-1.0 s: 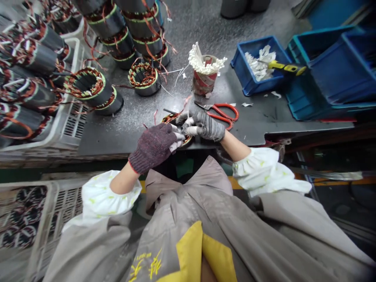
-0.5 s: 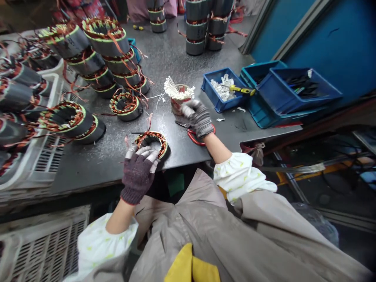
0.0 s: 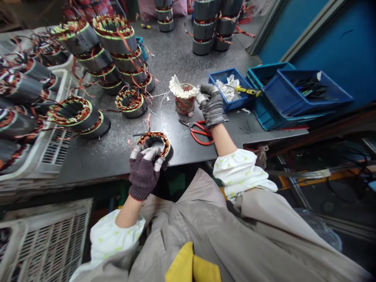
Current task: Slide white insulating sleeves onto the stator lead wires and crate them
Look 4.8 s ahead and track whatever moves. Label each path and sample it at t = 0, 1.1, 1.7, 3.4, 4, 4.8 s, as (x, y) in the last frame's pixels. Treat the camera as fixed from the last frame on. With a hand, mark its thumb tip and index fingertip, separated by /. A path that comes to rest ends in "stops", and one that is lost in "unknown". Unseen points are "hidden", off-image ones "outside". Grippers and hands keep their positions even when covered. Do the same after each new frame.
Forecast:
copper-wound stator: (154, 149) (153, 142) (153, 141) (160, 147) (159, 145) (151, 144)
white insulating sleeve: (162, 104) (159, 109) (160, 111) (157, 112) (151, 114) (148, 110)
white insulating sleeve: hidden (169, 155) (165, 149) (181, 115) (187, 138) (174, 117)
left hand: (160, 158)/(159, 150) (158, 151)/(159, 147) (159, 146)/(161, 141) (160, 164)/(165, 153) (157, 165)/(162, 159) (161, 153)/(161, 147)

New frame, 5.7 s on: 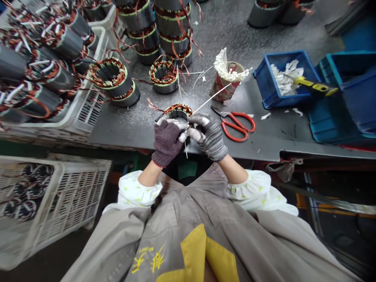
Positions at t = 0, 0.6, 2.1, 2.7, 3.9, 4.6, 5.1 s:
white insulating sleeve: (186, 146) (198, 134) (192, 131) (191, 131) (193, 133) (198, 127) (187, 129)
left hand: (185, 132)/(185, 130) (181, 135)/(188, 127) (185, 128)/(184, 120) (187, 133)/(190, 127) (187, 136)/(190, 129) (186, 133)/(187, 127) (182, 134)/(183, 129)
right hand: (185, 126)/(184, 121) (215, 156)/(204, 158) (194, 132)/(191, 134) (189, 133)/(189, 132) (186, 135)/(188, 136) (199, 117)/(197, 129) (196, 120)/(192, 131)

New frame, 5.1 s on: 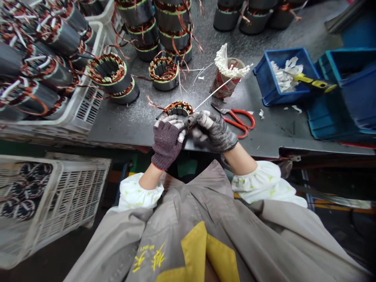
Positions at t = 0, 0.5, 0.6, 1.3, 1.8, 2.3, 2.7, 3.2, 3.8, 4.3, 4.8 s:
copper-wound stator: (178, 116) (198, 130) (198, 129) (190, 117) (191, 117) (188, 117) (186, 117) (187, 116) (184, 116) (182, 115) (180, 114)
red-handled scissors: (236, 120) (236, 120) (236, 120) (256, 123) (227, 135) (224, 130) (225, 129) (223, 122) (221, 120) (220, 117) (212, 112)
white insulating sleeve: (212, 94) (216, 92) (215, 93) (205, 85) (204, 88) hidden hidden hidden hidden hidden hidden
white insulating sleeve: (188, 125) (219, 126) (224, 126) (224, 120) (191, 127) (177, 125) hidden hidden hidden hidden hidden
left hand: (183, 131)/(184, 126) (197, 145)/(200, 142) (198, 144)/(201, 140) (200, 128)/(196, 123) (196, 127)/(192, 122) (189, 131)/(188, 121) (186, 131)/(186, 123) (181, 131)/(177, 113) (177, 129)/(174, 116) (177, 127)/(173, 117) (178, 126)/(173, 117)

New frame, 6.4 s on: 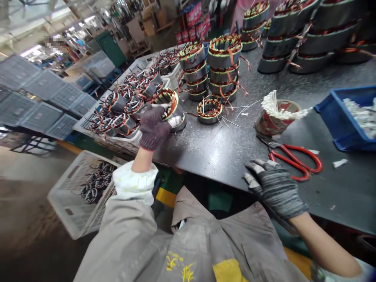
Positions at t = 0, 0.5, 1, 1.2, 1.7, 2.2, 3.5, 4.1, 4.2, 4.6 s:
copper-wound stator: (210, 110) (211, 109) (226, 135) (235, 150) (237, 151) (234, 152) (227, 141) (222, 148) (223, 147) (226, 148)
white insulating sleeve: hidden hidden hidden hidden hidden hidden hidden hidden (310, 105) (264, 138)
left hand: (184, 120)/(172, 110) (206, 112)/(202, 97) unknown
right hand: (246, 173)/(243, 164) (245, 171)/(242, 164) (244, 168)/(246, 153) (252, 156)/(248, 150) (267, 139)/(264, 139) (224, 148)/(228, 155) (220, 157)/(221, 156) unknown

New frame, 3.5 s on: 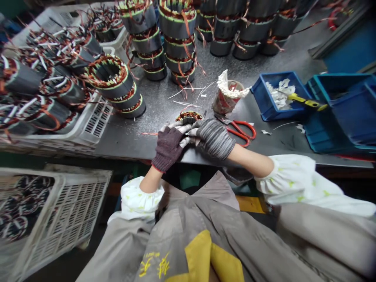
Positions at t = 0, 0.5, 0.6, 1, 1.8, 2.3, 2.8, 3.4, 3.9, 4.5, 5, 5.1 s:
copper-wound stator: (189, 125) (189, 131) (189, 131) (191, 132) (192, 134) (190, 134) (190, 133) (191, 133) (190, 134) (186, 132) (191, 136) (191, 136)
white insulating sleeve: hidden hidden (245, 88) (218, 117) (206, 154) (201, 146) (201, 144) (200, 146) (202, 146) (198, 152) (211, 149) (207, 147)
left hand: (188, 140)/(187, 129) (190, 146)/(193, 138) (190, 145)/(193, 138) (193, 144)/(194, 137) (194, 145)/(194, 139) (195, 140)/(197, 136) (195, 146)/(199, 137) (197, 150)/(200, 141) (197, 148)/(199, 141) (188, 144)/(188, 139) (194, 148)/(193, 143) (194, 149)/(194, 144)

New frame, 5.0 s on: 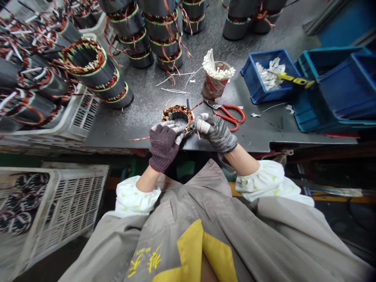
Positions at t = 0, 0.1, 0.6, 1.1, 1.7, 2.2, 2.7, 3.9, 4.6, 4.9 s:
copper-wound stator: (178, 121) (178, 121) (186, 124) (185, 124) (177, 124) (178, 122) (176, 118) stops
white insulating sleeve: (197, 132) (193, 130) (196, 128) (198, 125) (201, 100) (199, 94) stops
white insulating sleeve: hidden hidden hidden hidden hidden (245, 68) (204, 114) (185, 128) (188, 125) (197, 123)
left hand: (182, 133)/(182, 129) (183, 134)/(183, 129) (190, 141)/(192, 136) (184, 139)/(186, 138) (181, 139)/(186, 132) (183, 133)/(184, 126) (181, 130)/(183, 126) (179, 125)/(177, 117) (184, 132)/(186, 126) (184, 131)/(185, 125)
right hand: (192, 122)/(196, 130) (191, 121)/(193, 126) (194, 120)/(194, 125) (192, 135)/(189, 136) (215, 93)/(216, 93) (264, 53)/(256, 61) (208, 137)/(208, 133) (190, 129)/(187, 132) (182, 130)/(185, 134) (201, 114)/(198, 127)

